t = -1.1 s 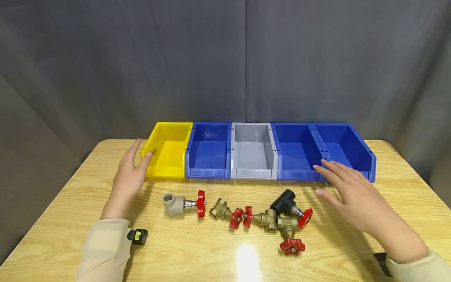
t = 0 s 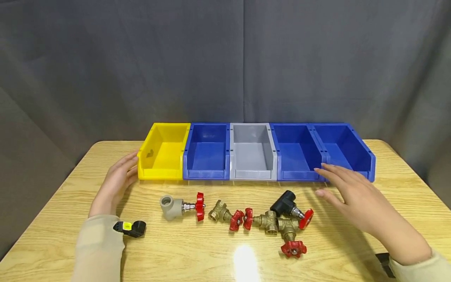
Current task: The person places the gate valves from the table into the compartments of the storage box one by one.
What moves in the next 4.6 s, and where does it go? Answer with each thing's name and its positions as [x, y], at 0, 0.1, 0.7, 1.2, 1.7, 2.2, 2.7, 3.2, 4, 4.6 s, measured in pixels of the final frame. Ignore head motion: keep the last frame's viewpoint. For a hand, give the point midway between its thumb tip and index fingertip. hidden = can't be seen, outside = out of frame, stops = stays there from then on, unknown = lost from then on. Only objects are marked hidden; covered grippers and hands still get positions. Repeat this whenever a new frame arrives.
brass gate valve with red handwheel: [290, 237] [290, 237] [290, 237] [290, 237] [286, 239] [286, 242] [292, 242] [304, 226] [321, 205] [336, 186]
right hand: [310, 178] [308, 180] [284, 203] [278, 228] [277, 235] [277, 235] [281, 236] [291, 222] [306, 202] [321, 186]

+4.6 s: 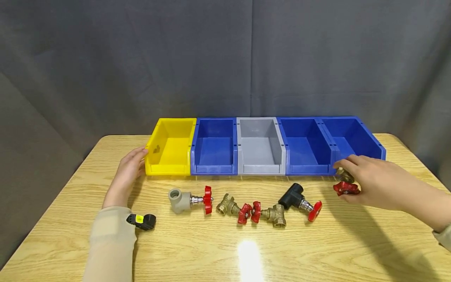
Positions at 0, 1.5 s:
brass gate valve with red handwheel: [345, 181] [348, 143]
right hand: [331, 180] [337, 147]

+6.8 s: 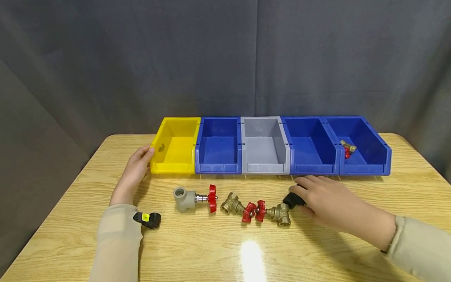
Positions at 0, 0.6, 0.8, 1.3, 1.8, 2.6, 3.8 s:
black valve with red handwheel: [295, 199] [293, 200] [292, 201] [296, 202] [300, 199] [316, 177] [316, 138]
right hand: [291, 196] [289, 198] [291, 198] [292, 198] [292, 196] [304, 177] [305, 137]

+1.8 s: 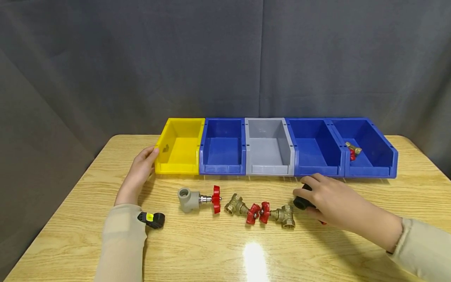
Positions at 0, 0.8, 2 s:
black valve with red handwheel: [304, 201] [321, 179] [321, 140]
right hand: [296, 198] [309, 179] [309, 138]

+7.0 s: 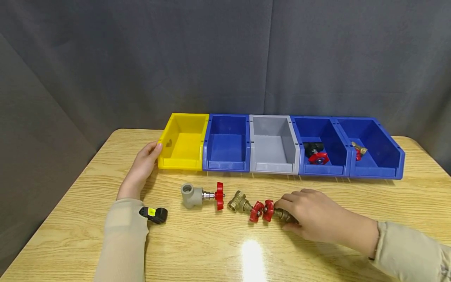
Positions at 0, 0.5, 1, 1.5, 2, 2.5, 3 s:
brass gate valve with red handwheel: [280, 213] [280, 213] [280, 213] [283, 209] [282, 190] [280, 172] [279, 158]
right hand: [278, 214] [278, 213] [279, 214] [282, 209] [283, 193] [281, 179] [280, 163]

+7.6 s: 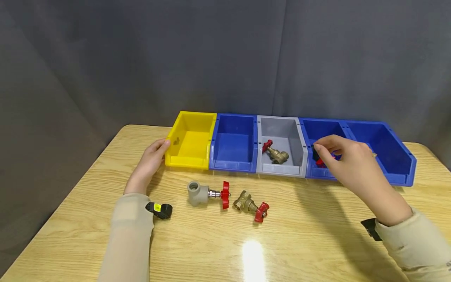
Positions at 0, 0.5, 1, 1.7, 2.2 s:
left hand: [173, 140] [173, 140] [173, 140] [173, 139] [169, 127]
right hand: [311, 147] [351, 137] [391, 135] [402, 147] [395, 149]

